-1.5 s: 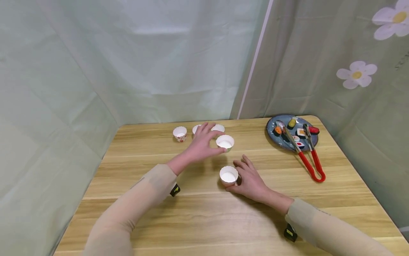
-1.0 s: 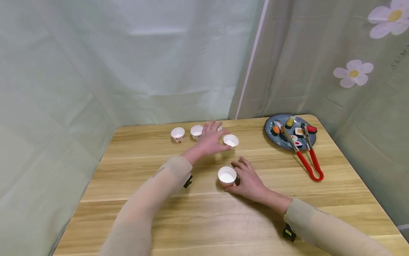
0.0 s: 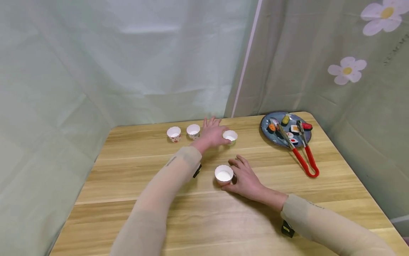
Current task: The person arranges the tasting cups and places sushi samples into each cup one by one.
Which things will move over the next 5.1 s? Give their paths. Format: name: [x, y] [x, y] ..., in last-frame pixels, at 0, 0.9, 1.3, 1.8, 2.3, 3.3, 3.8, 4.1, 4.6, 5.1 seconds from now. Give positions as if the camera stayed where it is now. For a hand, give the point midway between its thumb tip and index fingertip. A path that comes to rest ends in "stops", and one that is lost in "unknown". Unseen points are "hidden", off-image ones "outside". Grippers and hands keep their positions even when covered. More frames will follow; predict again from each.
left hand: [223, 135] [225, 128] [224, 125] [220, 126] [215, 158] [223, 174] [225, 173] stops

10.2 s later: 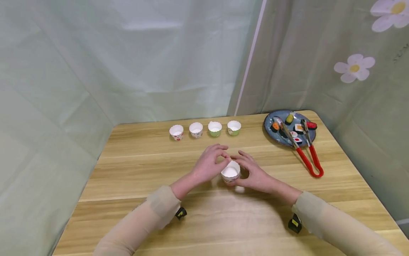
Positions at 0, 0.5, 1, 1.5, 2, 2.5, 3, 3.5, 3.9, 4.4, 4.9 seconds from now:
white patterned paper tasting cup: [231, 170] [229, 169] [229, 170] [230, 169] [225, 165] [203, 159] [186, 155] [176, 151] stops
left hand: [223, 161] [225, 171] [225, 171] [224, 171] [219, 167] [198, 160] [181, 156] [170, 152] [166, 150] stops

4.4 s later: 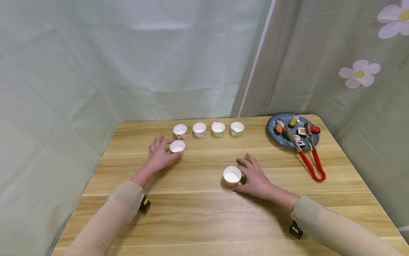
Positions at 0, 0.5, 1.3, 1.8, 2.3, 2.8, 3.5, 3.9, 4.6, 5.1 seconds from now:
left hand: [170, 148] [170, 148] [168, 144] [174, 141] [189, 146] [209, 162] [223, 174] [226, 176] stops

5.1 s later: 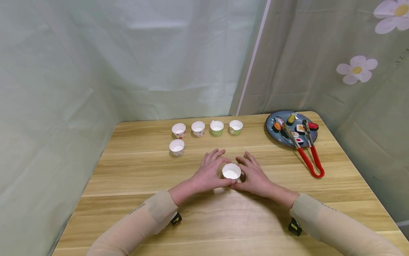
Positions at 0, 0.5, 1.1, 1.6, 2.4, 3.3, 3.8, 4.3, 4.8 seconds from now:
white patterned paper tasting cup: [231, 172] [231, 172] [232, 169] [226, 163] [202, 146] [198, 142] stops
left hand: [226, 173] [226, 173] [226, 170] [220, 165] [196, 146] [191, 142] stops

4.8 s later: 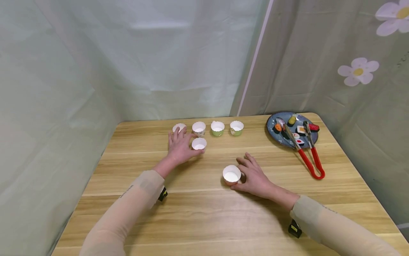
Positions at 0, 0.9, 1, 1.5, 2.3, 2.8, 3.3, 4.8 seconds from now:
left hand: [193, 143] [193, 136] [195, 136] [208, 147] [220, 173] [222, 177] stops

